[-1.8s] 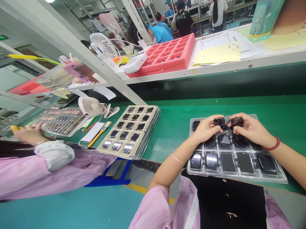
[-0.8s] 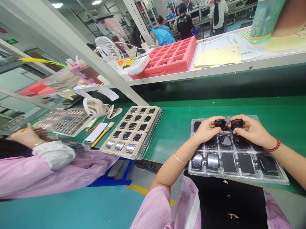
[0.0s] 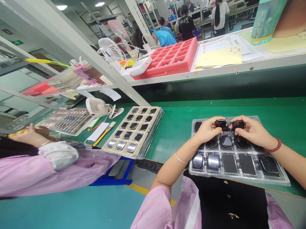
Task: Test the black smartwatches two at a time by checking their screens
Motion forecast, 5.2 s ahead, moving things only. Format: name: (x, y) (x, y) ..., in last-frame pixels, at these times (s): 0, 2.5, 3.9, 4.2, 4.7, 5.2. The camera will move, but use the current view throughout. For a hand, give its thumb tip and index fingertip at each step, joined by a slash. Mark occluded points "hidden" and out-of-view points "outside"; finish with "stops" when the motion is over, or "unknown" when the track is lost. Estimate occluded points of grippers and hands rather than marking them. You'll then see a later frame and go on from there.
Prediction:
black smartwatch: (221, 124) (216, 142) hidden (211, 133) (217, 123) (217, 121)
black smartwatch: (238, 125) hidden hidden (260, 130) (234, 122) (233, 122)
left hand: (221, 130)/(226, 119) (222, 157)/(218, 132) unknown

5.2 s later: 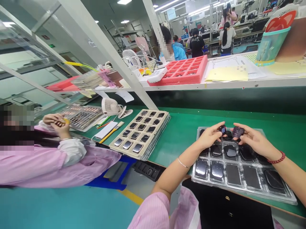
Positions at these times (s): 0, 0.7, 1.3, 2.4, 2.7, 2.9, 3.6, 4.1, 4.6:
black smartwatch: (222, 130) (226, 135) (226, 133) (222, 131) (221, 131) (221, 130) (222, 134) (225, 134) (222, 131)
right hand: (237, 135)/(233, 124) (237, 137)/(233, 130) (235, 139)/(229, 130) (240, 134)/(234, 123) (242, 133)/(235, 123) (243, 133)/(237, 125) (239, 138)/(232, 131) (240, 138)/(233, 130) (239, 137)/(233, 127)

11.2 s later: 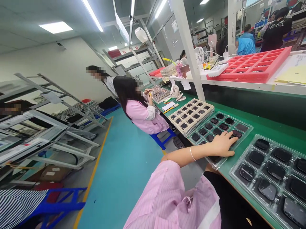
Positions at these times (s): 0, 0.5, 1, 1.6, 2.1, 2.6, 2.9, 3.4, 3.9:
clear plastic tray of smartwatches: (219, 135) (212, 128) (205, 125) stops
black smartwatch: (262, 144) (262, 144) (262, 144) (260, 144) (287, 151) (289, 153) (287, 154) (282, 153) (281, 153)
left hand: (235, 155)/(240, 140) (227, 142)/(230, 131) (248, 138)/(255, 137) (262, 149)/(263, 145) (289, 151)/(296, 145) (290, 152)/(299, 151) (284, 160)/(296, 149) (287, 157)/(292, 154) (292, 159)/(292, 156)

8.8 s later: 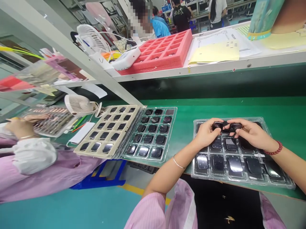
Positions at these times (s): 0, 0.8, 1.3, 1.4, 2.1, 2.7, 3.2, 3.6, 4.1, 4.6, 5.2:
left hand: (221, 130)/(223, 122) (220, 130)/(223, 121) (222, 130)/(223, 121) (222, 130)/(223, 120) (221, 129)/(223, 122) (220, 122)/(223, 122) (221, 129)/(223, 118) (221, 129)/(223, 120) (222, 129)/(222, 122) (219, 131)/(222, 120) (218, 131)/(221, 119)
right hand: (233, 131)/(226, 123) (233, 130)/(227, 121) (233, 131)/(226, 121) (233, 130)/(227, 121) (232, 131)/(227, 122) (235, 128)/(230, 128) (233, 131)/(230, 122) (232, 132)/(229, 122) (233, 130)/(230, 125) (233, 133)/(230, 124) (233, 131)/(228, 122)

